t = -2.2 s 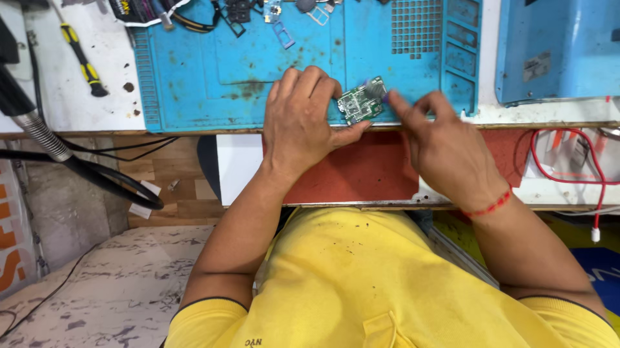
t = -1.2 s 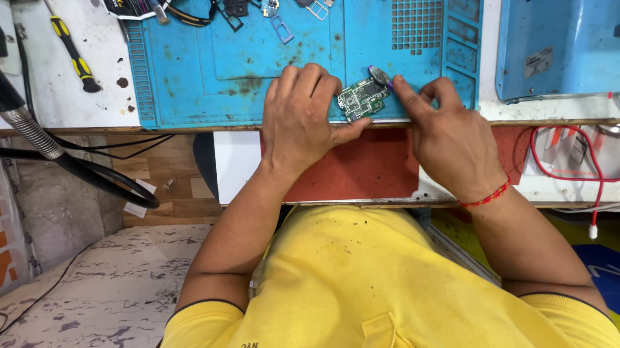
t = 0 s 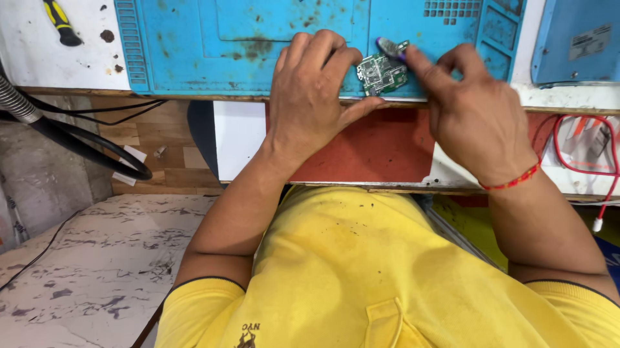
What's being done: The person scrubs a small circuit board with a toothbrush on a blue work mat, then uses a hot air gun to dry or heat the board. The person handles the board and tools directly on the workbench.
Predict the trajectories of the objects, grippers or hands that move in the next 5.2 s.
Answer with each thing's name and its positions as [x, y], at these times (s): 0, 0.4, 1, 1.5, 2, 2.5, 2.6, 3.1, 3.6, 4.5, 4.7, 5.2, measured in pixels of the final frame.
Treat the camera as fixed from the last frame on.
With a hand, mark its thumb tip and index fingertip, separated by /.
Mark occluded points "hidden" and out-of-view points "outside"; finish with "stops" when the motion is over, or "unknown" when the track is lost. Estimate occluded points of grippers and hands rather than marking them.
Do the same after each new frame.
purple toothbrush: [401, 57] [403, 62] [399, 86] [390, 103] [394, 99] [403, 78] [401, 75] [394, 74] [390, 86] [375, 90] [372, 87] [381, 80]
left hand: [380, 107]/[358, 61] [378, 107]/[358, 60] [380, 109]/[354, 64] [383, 104]/[355, 60] [386, 104]/[354, 58] [384, 108]/[355, 63] [384, 108]/[354, 65] [374, 106]/[355, 64] [375, 106]/[357, 62] [368, 108]/[346, 59] [369, 101]/[346, 54] [372, 105]/[350, 61]
right hand: [428, 94]/[403, 55] [429, 106]/[403, 73] [440, 123]/[414, 91] [423, 138]/[398, 94] [432, 140]/[406, 94] [426, 118]/[413, 84] [425, 118]/[412, 77] [419, 109]/[404, 69] [417, 115]/[399, 76] [395, 122]/[365, 76] [397, 120]/[368, 78] [422, 113]/[391, 83]

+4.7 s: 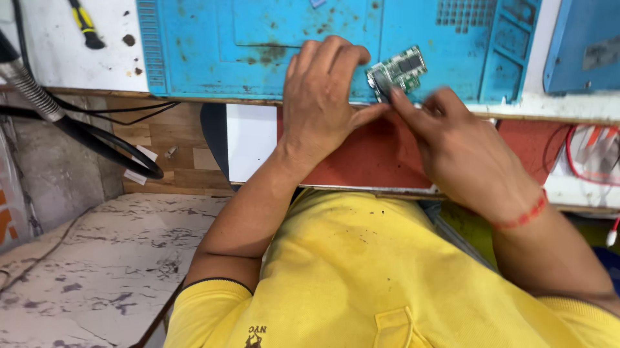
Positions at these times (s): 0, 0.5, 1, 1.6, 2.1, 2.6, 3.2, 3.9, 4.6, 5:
purple toothbrush: [389, 92] [397, 85] [395, 99] [407, 81] [401, 89] [413, 80] [405, 81] [418, 61] [411, 84] [400, 99]
right hand: [413, 125]/[385, 82] [438, 118]/[408, 87] [422, 125]/[405, 91] [432, 116]/[413, 87] [428, 120]/[410, 93] [438, 116]/[421, 86] [430, 120]/[415, 85] [436, 103]/[419, 65] [437, 120]/[416, 90] [424, 120]/[408, 88]

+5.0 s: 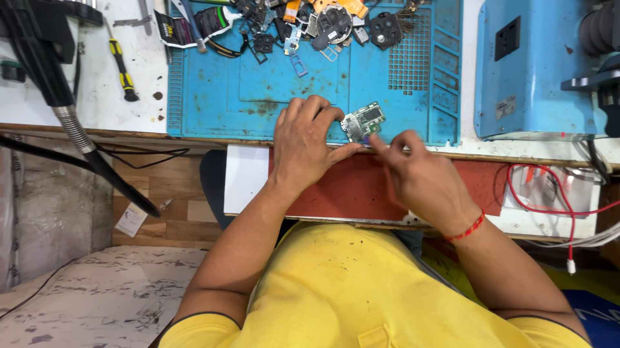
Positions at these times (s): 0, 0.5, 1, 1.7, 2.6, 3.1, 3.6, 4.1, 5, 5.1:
small green circuit board: [363, 122] [363, 123] [365, 125] [364, 121] [366, 129] [366, 129] [366, 129] [366, 129] [374, 129] [375, 128]
purple toothbrush: [366, 140] [363, 137] [378, 149] [383, 113] [478, 78] stops
black hot air gun with hose: [43, 64] [43, 64] [43, 64] [43, 64] [43, 64] [162, 64] [354, 155] [311, 128] [309, 137] [310, 132]
left hand: [357, 148]/[339, 116] [357, 148]/[339, 117] [359, 150]/[342, 119] [356, 146]/[339, 116] [76, 97]/[112, 79] [108, 76]/[131, 69] [328, 142]/[322, 136] [339, 115]/[344, 110] [343, 125]/[342, 117] [335, 114]/[335, 106]
right hand: [388, 158]/[373, 134] [385, 156]/[367, 133] [400, 171]/[375, 139] [399, 146]/[383, 115] [422, 121]/[430, 96] [416, 122]/[424, 83] [377, 180]/[389, 126] [406, 142]/[419, 98] [399, 137]/[390, 109] [399, 137]/[392, 109]

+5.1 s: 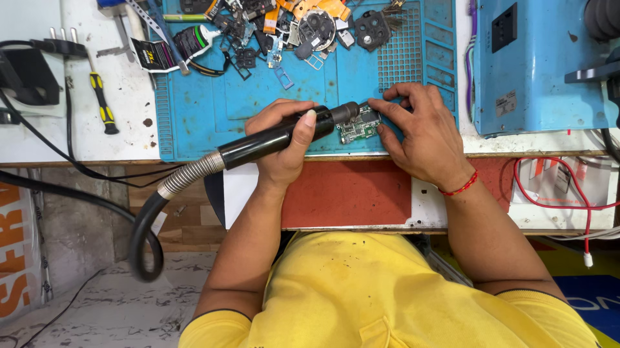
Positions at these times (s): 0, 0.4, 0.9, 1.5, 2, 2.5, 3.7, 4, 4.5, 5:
black hot air gun with hose: [286, 135] [288, 135] [284, 142] [288, 142] [285, 143] [290, 140] [287, 145] [285, 151] [287, 155] [289, 154]
left hand: [308, 115]/[310, 107] [314, 117]/[312, 111] [314, 127]/[314, 122] [322, 129]/[319, 125] [313, 124]/[311, 118] [320, 127]/[317, 122] [323, 136]/[321, 133] [316, 139]/[314, 133] stops
right hand: [383, 131]/[372, 104] [379, 129]/[374, 103] [376, 135]/[369, 109] [376, 131]/[368, 108] [376, 131]/[370, 108] [377, 128]/[370, 106] [376, 136]/[372, 118] [377, 138]/[371, 120] [375, 135]/[368, 116] [376, 138]/[368, 116]

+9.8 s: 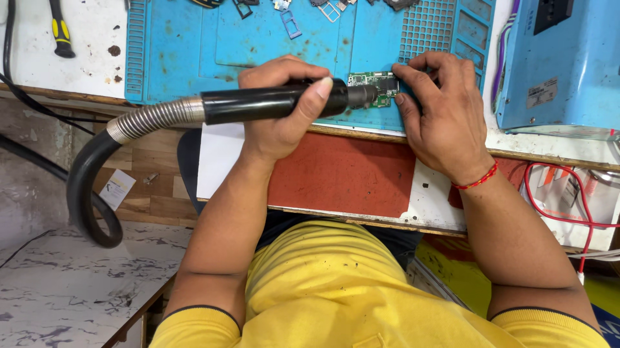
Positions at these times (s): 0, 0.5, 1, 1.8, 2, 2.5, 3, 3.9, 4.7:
black hot air gun with hose: [285, 102] [289, 101] [299, 103] [300, 103] [297, 102] [299, 105] [303, 105] [297, 105] [293, 104]
left hand: [326, 83]/[323, 73] [333, 87]/[328, 75] [338, 85]/[332, 73] [342, 91]/[338, 77] [341, 89]/[335, 75] [341, 90]/[335, 75] [343, 90]/[338, 75] [338, 89]/[332, 74] [335, 88]/[328, 76]

